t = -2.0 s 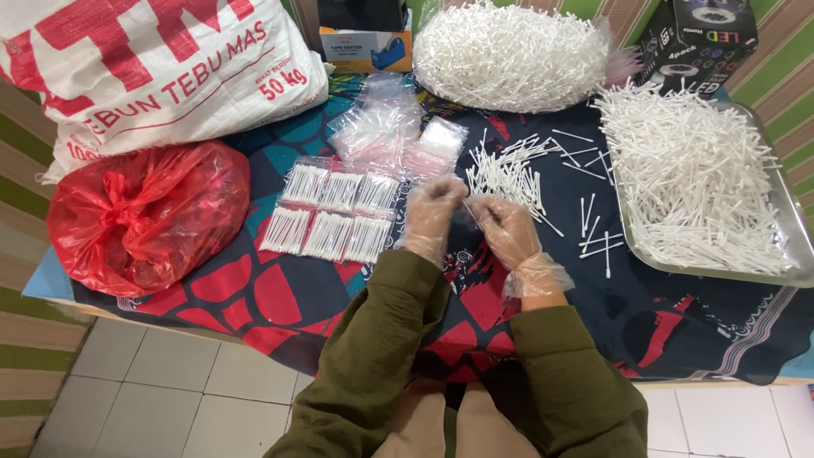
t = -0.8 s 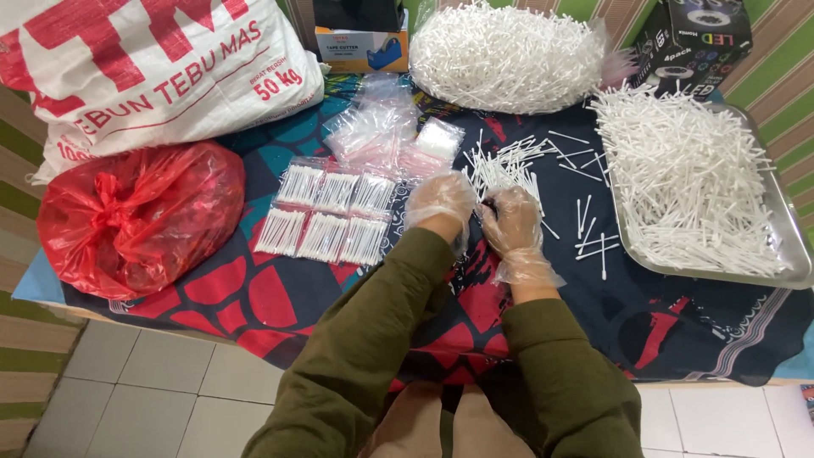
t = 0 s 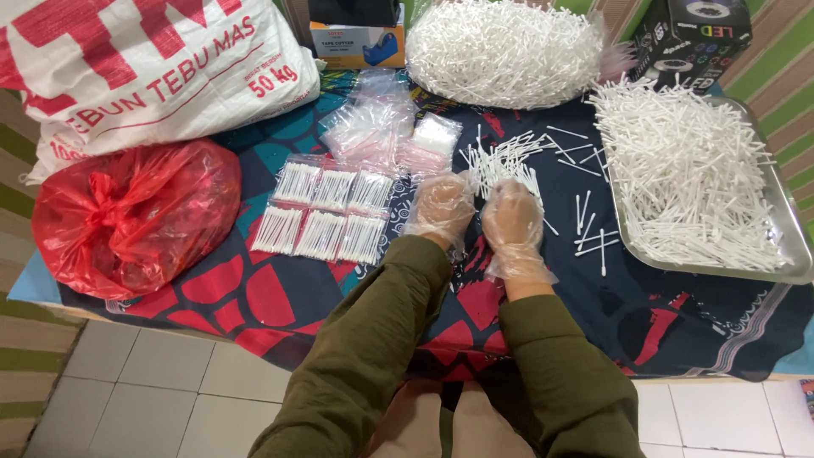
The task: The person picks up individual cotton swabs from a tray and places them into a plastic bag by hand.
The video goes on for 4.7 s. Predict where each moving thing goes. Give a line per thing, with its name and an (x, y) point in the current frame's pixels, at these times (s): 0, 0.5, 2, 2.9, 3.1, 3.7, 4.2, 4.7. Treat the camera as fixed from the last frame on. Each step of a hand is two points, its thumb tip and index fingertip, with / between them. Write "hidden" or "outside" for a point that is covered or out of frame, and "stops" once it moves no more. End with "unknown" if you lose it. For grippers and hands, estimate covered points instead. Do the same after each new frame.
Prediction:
white cotton swab: hidden hidden hidden (463, 181) (470, 182) (487, 207) hidden hidden
left hand: (469, 186)/(464, 189) (487, 176)/(482, 161) (459, 191)/(453, 193) (448, 170)/(448, 175) (463, 171)/(459, 170) (457, 174)/(451, 184) (468, 181)/(457, 192) (475, 183)/(465, 191)
right hand: (494, 195)/(499, 195) (504, 182)/(508, 186) (486, 192)/(484, 183) (484, 188)/(487, 186) (489, 187)/(489, 187) (497, 181)/(494, 181) (479, 192)/(477, 190) (483, 192)/(481, 191)

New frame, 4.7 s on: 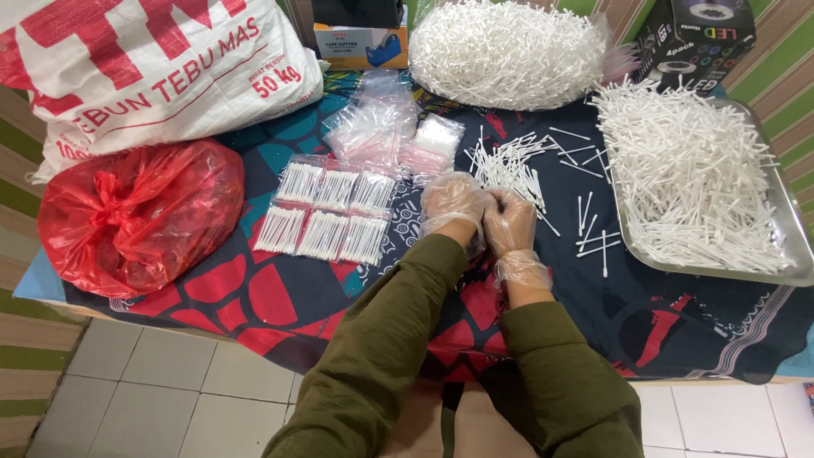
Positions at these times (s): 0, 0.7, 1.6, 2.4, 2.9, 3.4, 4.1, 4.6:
left hand: (479, 184)/(468, 192) (487, 187)/(485, 194) (460, 197)/(448, 204) (459, 170)/(464, 181) (456, 173)/(456, 181) (452, 175)/(454, 189) (479, 198)/(459, 199) (475, 181)/(464, 185)
right hand: (486, 192)/(484, 192) (511, 177)/(511, 181) (469, 196)/(482, 203) (477, 198)/(473, 192) (486, 189)/(487, 182) (493, 192)/(492, 190) (492, 193)/(501, 198) (517, 191)/(520, 189)

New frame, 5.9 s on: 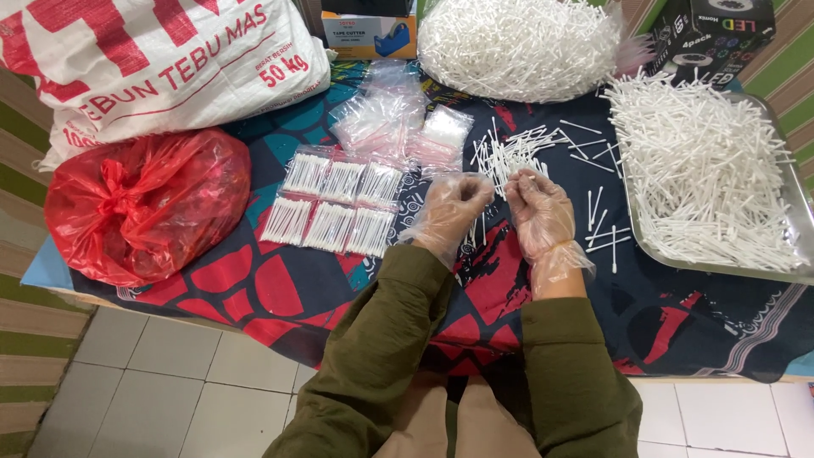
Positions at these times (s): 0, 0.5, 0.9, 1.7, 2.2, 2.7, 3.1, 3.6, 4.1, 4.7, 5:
white cotton swab: (500, 190) (487, 215) hidden hidden hidden hidden hidden hidden hidden hidden hidden
left hand: (498, 188)/(496, 193) (488, 176)/(485, 185) (479, 181)/(474, 191) (493, 187)/(480, 185) (491, 181)/(488, 169) (490, 183)/(479, 193) (491, 178)/(480, 181) (482, 197)/(484, 191) (485, 191)/(485, 184) (489, 167)/(484, 164) (485, 170)/(480, 176)
right hand: (521, 178)/(522, 170) (500, 188)/(503, 183) (508, 186)/(509, 183) (516, 191)/(517, 190) (517, 176)/(518, 179) (485, 194)/(484, 189) (515, 183)/(513, 178) (510, 190)/(517, 192) (510, 198)/(520, 200) (506, 186)/(505, 181) (504, 184)/(506, 177)

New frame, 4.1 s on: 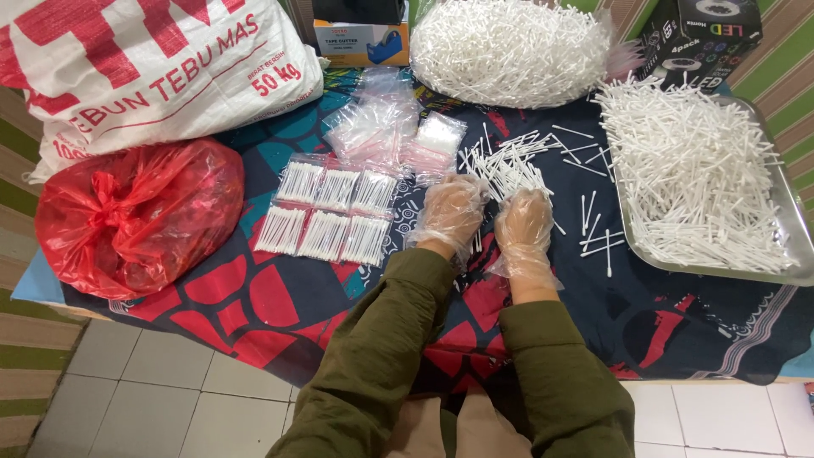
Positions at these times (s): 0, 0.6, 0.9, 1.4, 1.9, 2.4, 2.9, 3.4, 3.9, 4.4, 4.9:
white cotton swab: hidden (488, 183) (486, 183) (489, 222) hidden hidden hidden hidden hidden hidden hidden
white cotton swab: hidden hidden hidden hidden hidden hidden (489, 182) (469, 193) hidden hidden hidden
left hand: (479, 195)/(479, 188) (482, 173)/(478, 170) (479, 176)/(473, 181) (485, 185)/(479, 197) (501, 188)/(485, 199) (493, 186)/(492, 170) (478, 175)/(477, 178) (457, 167)/(460, 174) (470, 197)/(469, 209) (481, 188)/(475, 193) (501, 192)/(491, 190)
right hand: (504, 202)/(514, 204) (500, 191)/(498, 186) (498, 189)/(500, 182) (497, 188)/(498, 187) (502, 206)/(512, 199) (511, 199)/(515, 199) (501, 187)/(505, 181) (493, 191)/(496, 187) (508, 207)/(514, 209) (513, 191)/(514, 190) (507, 186)/(512, 180)

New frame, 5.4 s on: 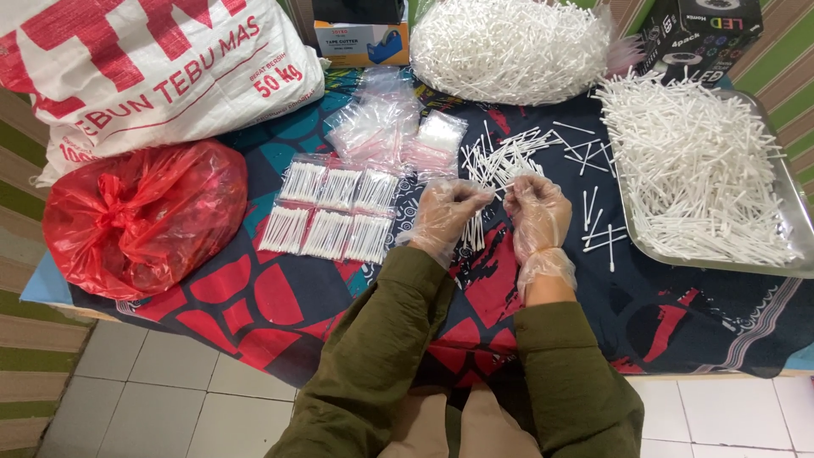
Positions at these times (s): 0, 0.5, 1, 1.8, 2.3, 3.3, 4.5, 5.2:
white cotton swab: (500, 191) (466, 189) hidden hidden hidden hidden hidden hidden
white cotton swab: hidden hidden hidden (477, 196) (458, 196) hidden hidden hidden
left hand: (496, 195)/(489, 196) (455, 161)/(448, 167) (465, 202)/(458, 205) (484, 184)/(485, 190) (447, 174)/(450, 183) (465, 219)/(465, 213) (453, 169)/(454, 183) (464, 199)/(461, 196)
right hand: (515, 178)/(517, 182) (498, 187)/(498, 188) (481, 200)/(489, 203) (477, 203)/(472, 200) (466, 211)/(466, 202) (494, 199)/(502, 194) (474, 197)/(474, 189) (489, 194)/(493, 194)

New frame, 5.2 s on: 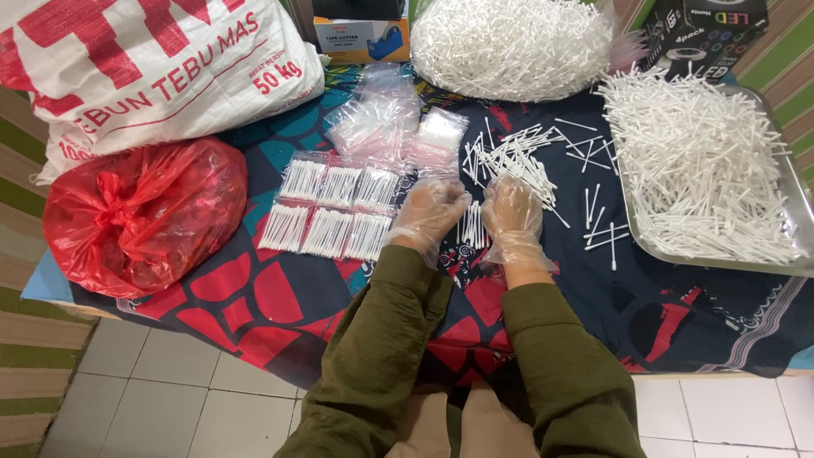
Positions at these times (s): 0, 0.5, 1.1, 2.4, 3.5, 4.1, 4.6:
white cotton swab: hidden hidden hidden hidden (501, 182) (504, 186) (489, 205)
left hand: (466, 195)/(463, 192) (468, 177)/(465, 180) (467, 177)/(457, 173) (507, 197)/(489, 178) (498, 186)/(479, 197) (492, 179)/(492, 193) (486, 186)/(469, 198)
right hand: (492, 190)/(496, 190) (483, 191)/(484, 183) (493, 183)/(499, 175) (500, 188)/(508, 177) (517, 178)/(517, 178) (517, 177)/(523, 171) (496, 198)/(494, 188)

